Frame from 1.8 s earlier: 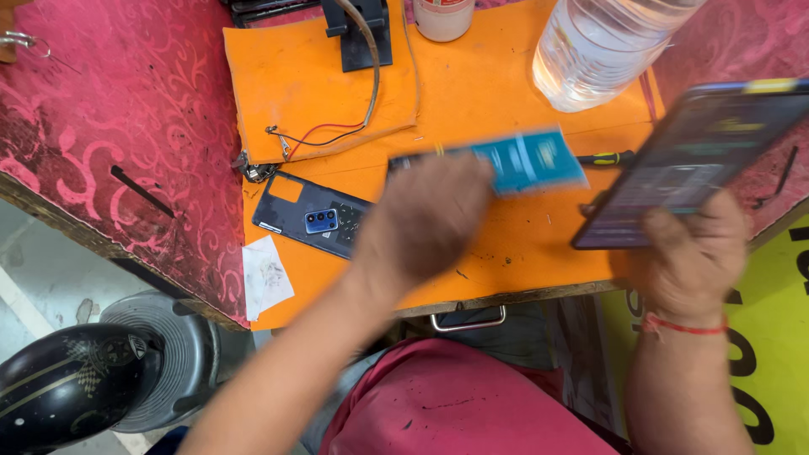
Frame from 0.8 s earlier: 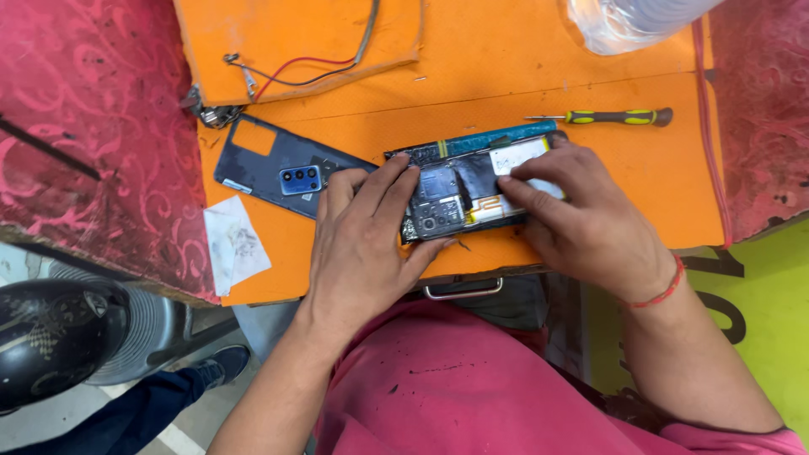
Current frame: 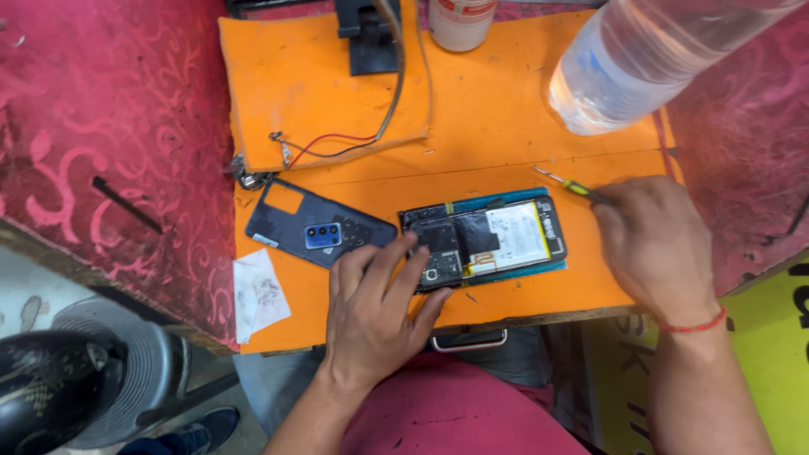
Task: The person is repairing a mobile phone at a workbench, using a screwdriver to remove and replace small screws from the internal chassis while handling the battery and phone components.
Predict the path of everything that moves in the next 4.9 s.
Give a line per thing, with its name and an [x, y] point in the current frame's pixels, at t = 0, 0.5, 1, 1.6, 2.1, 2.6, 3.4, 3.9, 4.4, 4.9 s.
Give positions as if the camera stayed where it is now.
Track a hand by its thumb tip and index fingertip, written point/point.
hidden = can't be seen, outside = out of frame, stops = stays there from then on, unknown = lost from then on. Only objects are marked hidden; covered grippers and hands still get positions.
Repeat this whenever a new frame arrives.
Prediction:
yellow and black screwdriver: [584, 192] [506, 151] [385, 192] [488, 186] [487, 203] [483, 209] [490, 223] [528, 212] [552, 167] [534, 199]
left hand: [442, 294]/[417, 252] [359, 281]/[344, 262] [345, 269]/[334, 253] [358, 274]/[348, 262] [427, 287]/[418, 263] [429, 288]/[425, 267] [431, 292]/[426, 270] [431, 292]/[427, 269] [441, 303]/[429, 259] [443, 303]/[432, 259]
right hand: [603, 204]/[603, 192] [514, 134]/[534, 86] [366, 210]/[375, 198] [379, 225]/[385, 216] [466, 219]/[468, 208] [469, 223]/[461, 214] [480, 235]/[462, 218] [496, 221]/[475, 193] [537, 181]/[601, 120] [503, 204]/[577, 171]

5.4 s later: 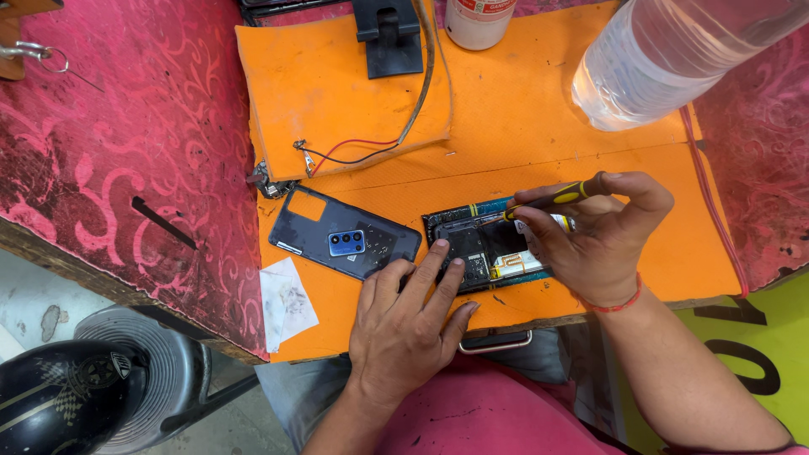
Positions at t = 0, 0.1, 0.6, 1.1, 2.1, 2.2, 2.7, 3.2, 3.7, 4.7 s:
yellow and black screwdriver: [549, 200] [548, 200] [546, 202] [547, 201] [533, 208] [526, 213] [511, 202] [501, 211] [496, 205] [503, 189]
left hand: [470, 307]/[456, 261] [470, 307]/[455, 261] [471, 308]/[455, 263] [471, 308]/[455, 263] [470, 309]/[455, 264] [471, 309]/[455, 264] [463, 303]/[457, 270] [450, 303]/[454, 278] [452, 299]/[452, 279] [452, 304]/[446, 287]
right hand: [525, 208]/[600, 179] [525, 208]/[598, 179] [523, 208]/[593, 180] [524, 204]/[594, 179] [511, 221]/[573, 200] [510, 226]/[563, 203] [476, 221]/[502, 188] [489, 228]/[470, 202] [487, 222]/[491, 194] [505, 212]/[502, 166]

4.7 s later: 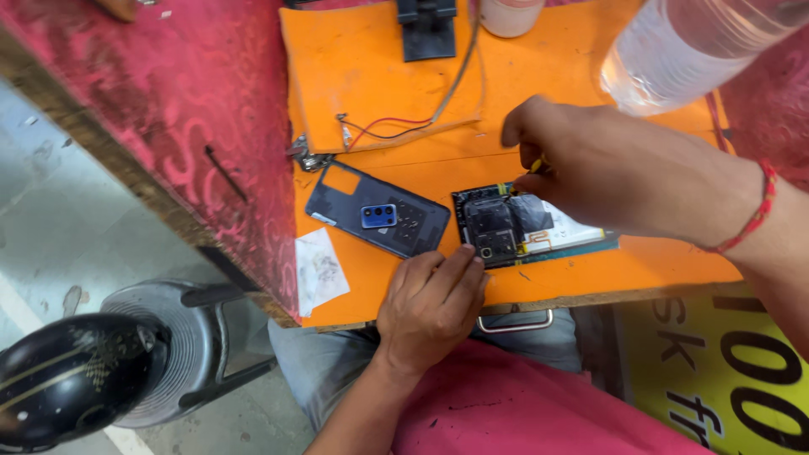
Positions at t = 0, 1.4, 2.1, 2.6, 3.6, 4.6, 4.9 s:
yellow and black screwdriver: [536, 168] hidden hidden [631, 223] [558, 220] [560, 203] [552, 209]
left hand: [481, 278]/[476, 260] [423, 267]/[414, 254] [473, 271]/[469, 252] [471, 275]/[469, 253] [502, 268]/[494, 246] [486, 267]/[482, 249] [483, 267]/[482, 250]
right hand: [537, 189]/[535, 146] [477, 222]/[489, 209] [501, 241]/[495, 226] [508, 257]/[487, 232] [536, 236]/[597, 197] [535, 216]/[602, 189] [528, 221]/[589, 194]

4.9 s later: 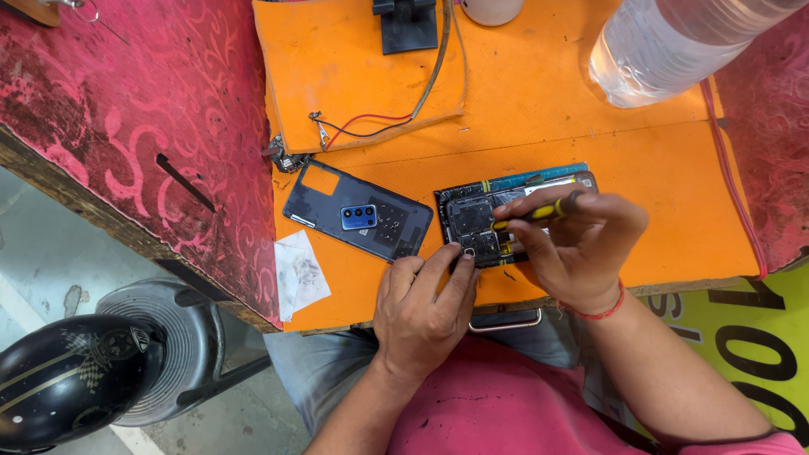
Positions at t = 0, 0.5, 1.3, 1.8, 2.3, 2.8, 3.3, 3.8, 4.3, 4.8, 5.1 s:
yellow and black screwdriver: [537, 214] [507, 204] [488, 222] [491, 202] [494, 210] [481, 185] [470, 164] hidden hidden hidden hidden
left hand: [470, 273]/[468, 255] [468, 276]/[464, 259] [466, 279]/[463, 268] [471, 284]/[464, 274] [472, 300]/[464, 281] [370, 268]/[352, 254] [350, 262]/[338, 251] [376, 269]/[364, 259] [456, 289]/[448, 262] stops
right hand: [514, 225]/[574, 199] [471, 223]/[506, 200] [495, 233]/[498, 208] [484, 232]/[479, 198] [486, 235]/[480, 192] [460, 192]/[447, 176] [414, 241]/[402, 239] [478, 241]/[472, 228] [483, 263]/[472, 248] [481, 264]/[468, 247] [481, 273]/[468, 251]

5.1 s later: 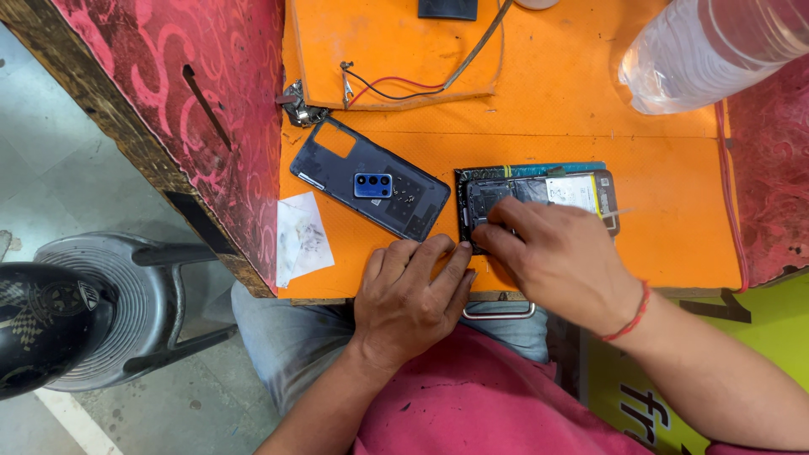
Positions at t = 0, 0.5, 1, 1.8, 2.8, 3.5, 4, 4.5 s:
yellow and black screwdriver: hidden hidden [599, 233] [565, 234] [560, 246] [558, 242] [549, 238] [551, 237]
left hand: [470, 274]/[465, 245] [469, 274]/[464, 245] [486, 282]/[476, 253] [490, 264]/[486, 247] [468, 268]/[468, 247] stops
right hand: [494, 260]/[484, 237] [494, 254]/[478, 234] [638, 222]/[674, 204] [539, 249]/[624, 209] [533, 249]/[603, 236] [531, 245]/[600, 234] [522, 245]/[583, 229] [524, 243]/[587, 226]

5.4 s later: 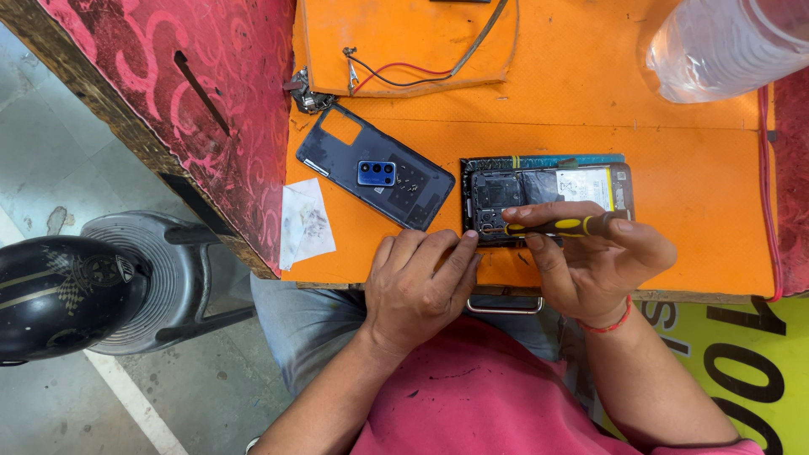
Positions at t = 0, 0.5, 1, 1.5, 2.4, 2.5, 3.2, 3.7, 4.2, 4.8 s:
yellow and black screwdriver: [559, 226] [552, 236] [538, 233] [504, 220] [521, 208] [510, 212] hidden hidden hidden [493, 190]
left hand: [475, 256]/[473, 233] [474, 257]/[474, 233] [472, 257]/[473, 234] [470, 257]/[472, 231] [472, 259]/[469, 235] [471, 261]/[468, 236] [487, 279]/[469, 235] stops
right hand: [530, 233]/[595, 216] [527, 240]/[588, 230] [523, 235]/[571, 227] [498, 237]/[517, 213] [494, 227]/[519, 201] [491, 236]/[509, 210] [520, 246]/[505, 224] [525, 240]/[515, 212] [518, 243]/[503, 213] [493, 213]/[495, 172]

